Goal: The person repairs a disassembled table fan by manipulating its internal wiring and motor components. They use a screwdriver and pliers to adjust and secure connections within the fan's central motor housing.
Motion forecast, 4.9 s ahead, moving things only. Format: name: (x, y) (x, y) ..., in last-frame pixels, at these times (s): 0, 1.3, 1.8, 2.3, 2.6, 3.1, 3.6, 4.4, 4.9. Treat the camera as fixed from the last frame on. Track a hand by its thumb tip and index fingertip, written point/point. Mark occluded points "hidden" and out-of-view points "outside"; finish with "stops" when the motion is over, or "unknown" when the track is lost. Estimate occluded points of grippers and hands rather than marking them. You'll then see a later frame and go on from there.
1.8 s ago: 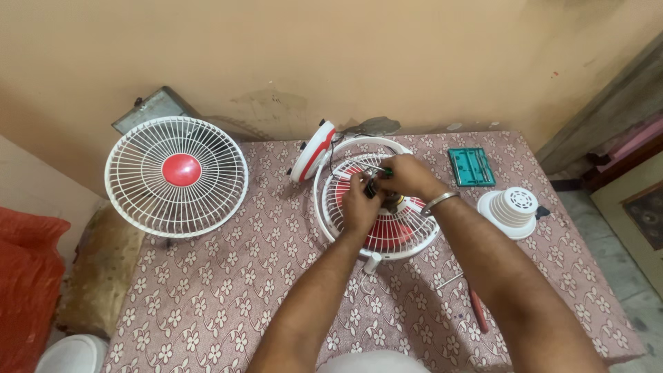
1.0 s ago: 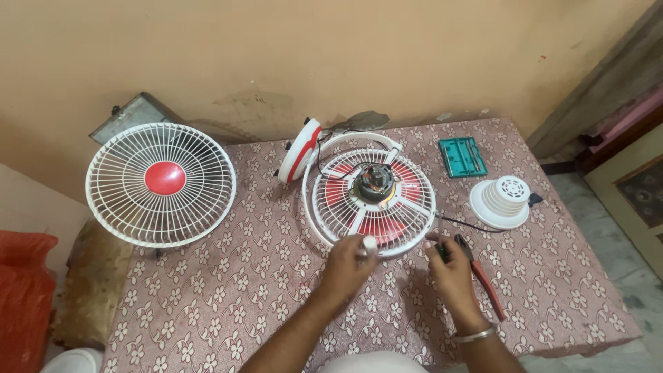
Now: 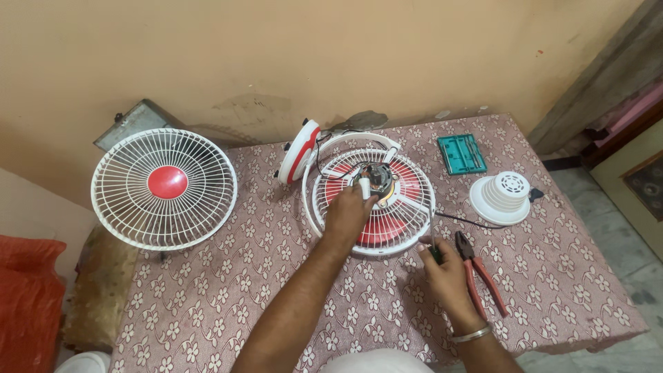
green-handled screwdriver: (435, 250) (430, 242) (396, 214) (375, 211) (376, 212) (381, 216) (375, 220) stops
left hand: (377, 200)/(356, 185) (359, 188)/(354, 191) (358, 184)/(354, 188) (359, 188)/(350, 193) (365, 186)/(354, 189) (371, 190)/(361, 182) (369, 191)/(358, 181) (366, 188)/(359, 180) (370, 194)/(363, 178)
right hand: (420, 247)/(419, 241) (416, 241)/(415, 232) (393, 221)/(392, 205) (377, 206)/(367, 201) (376, 206)/(368, 201) (383, 208)/(373, 205) (376, 213)/(375, 200) (382, 216)/(378, 202) (383, 217)/(379, 201)

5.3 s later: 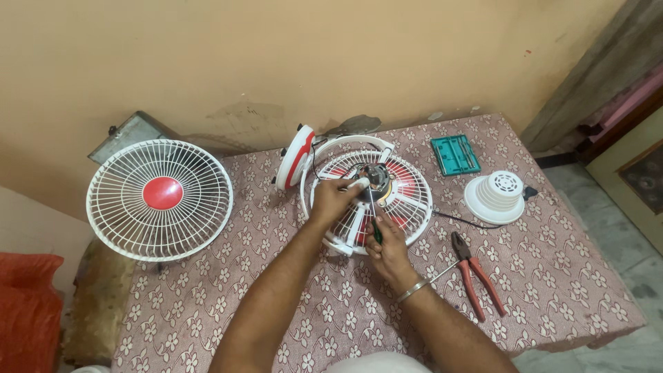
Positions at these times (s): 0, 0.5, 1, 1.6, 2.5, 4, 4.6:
green-handled screwdriver: (375, 226) (377, 226) (374, 229) (392, 242) (391, 219) (387, 203) (387, 202)
small white cylindrical capacitor: (359, 184) (360, 185) (360, 184) (363, 181) (363, 183) (364, 172) (365, 169)
left hand: (362, 187)/(358, 184) (366, 191)/(354, 187) (368, 189)/(355, 182) (375, 187)/(362, 164) (379, 197)/(361, 167) (372, 183)/(359, 162) (373, 179)/(360, 161)
right hand: (379, 220)/(375, 205) (380, 217)/(376, 202) (378, 221)/(376, 205) (395, 233)/(396, 212) (390, 225)/(389, 208) (381, 205)/(380, 187) (380, 204)/(379, 186)

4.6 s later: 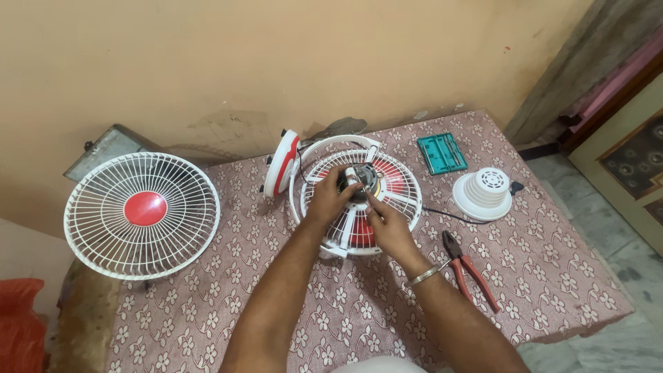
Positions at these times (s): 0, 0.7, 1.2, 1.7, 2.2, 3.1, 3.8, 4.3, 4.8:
left hand: (360, 186)/(346, 168) (353, 196)/(350, 171) (355, 198)/(353, 172) (356, 199)/(352, 176) (353, 196)/(351, 176) (358, 189)/(351, 176) (361, 184)/(355, 172) (350, 179)/(348, 175) (354, 180)/(338, 177)
right hand: (369, 211)/(367, 193) (365, 221)/(365, 201) (371, 221)/(372, 200) (369, 224)/(368, 201) (365, 228)/(365, 204) (368, 228)/(365, 198) (366, 227)/(367, 205) (366, 230)/(365, 208) (368, 227)/(366, 202)

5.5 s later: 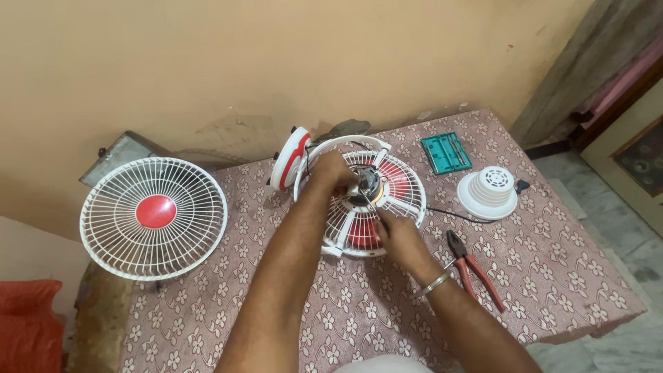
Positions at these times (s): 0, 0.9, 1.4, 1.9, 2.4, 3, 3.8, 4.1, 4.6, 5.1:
green-handled screwdriver: (376, 214) (388, 204) (386, 202) (384, 203) (423, 247) (425, 255) (421, 254) (416, 250) (417, 258) (417, 258)
left hand: (356, 181)/(347, 182) (359, 183)/(348, 183) (359, 183)/(348, 182) (353, 172)/(347, 162) (359, 197)/(357, 167) (363, 192)/(348, 169) (371, 196)/(357, 169) (371, 194)/(356, 170) (371, 192)/(355, 169) (370, 187)/(352, 167)
right hand: (377, 224)/(373, 214) (387, 211)/(384, 204) (390, 209)/(390, 200) (397, 217)/(383, 193) (418, 250)/(416, 236) (416, 255)/(419, 239) (415, 256)/(418, 241) (408, 251)/(410, 234) (406, 255)/(410, 239) (407, 258)/(410, 242)

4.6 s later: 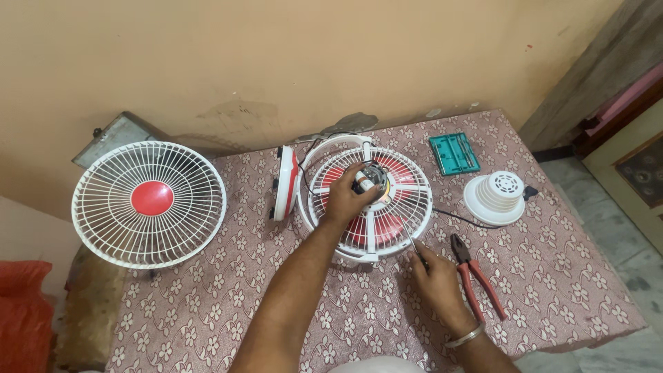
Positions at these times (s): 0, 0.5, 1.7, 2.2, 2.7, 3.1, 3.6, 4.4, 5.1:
green-handled screwdriver: (422, 260) (422, 260) (429, 265) (398, 294) (396, 299) stops
left hand: (378, 190)/(362, 165) (378, 186)/(360, 164) (369, 182)/(348, 156) (351, 207)/(348, 199) (347, 215)/(350, 208) (333, 208)/(336, 200) (349, 211)/(346, 203) (364, 212)/(360, 207) (359, 213)/(356, 212)
right hand: (412, 257)/(416, 241) (412, 259)/(415, 243) (417, 261)/(423, 244) (387, 297)/(392, 294) (377, 219)/(381, 207) (357, 212)/(364, 207) (354, 214)/(358, 212) (373, 219)/(368, 225) (367, 207)/(366, 206)

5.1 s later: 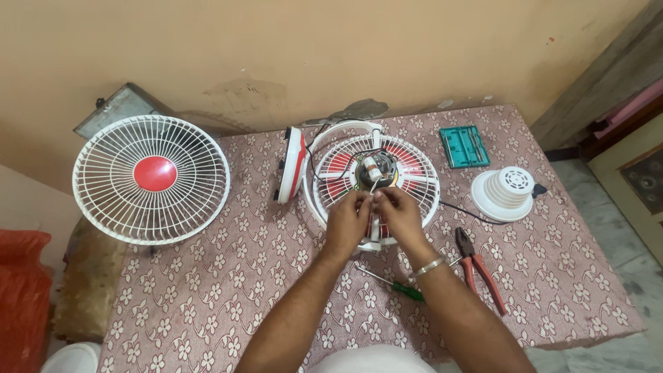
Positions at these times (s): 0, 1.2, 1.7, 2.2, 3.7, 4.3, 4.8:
left hand: (370, 199)/(366, 197) (375, 233)/(373, 242) (380, 212)/(377, 214) (369, 209)/(366, 208) (363, 201)/(363, 195) (356, 205)/(348, 187) (355, 204)/(352, 194)
right hand: (378, 194)/(376, 192) (381, 191)/(379, 192) (381, 192)/(378, 192) (383, 190)/(378, 192) (387, 213)/(383, 213) (384, 184)/(373, 151) (381, 180)/(364, 157)

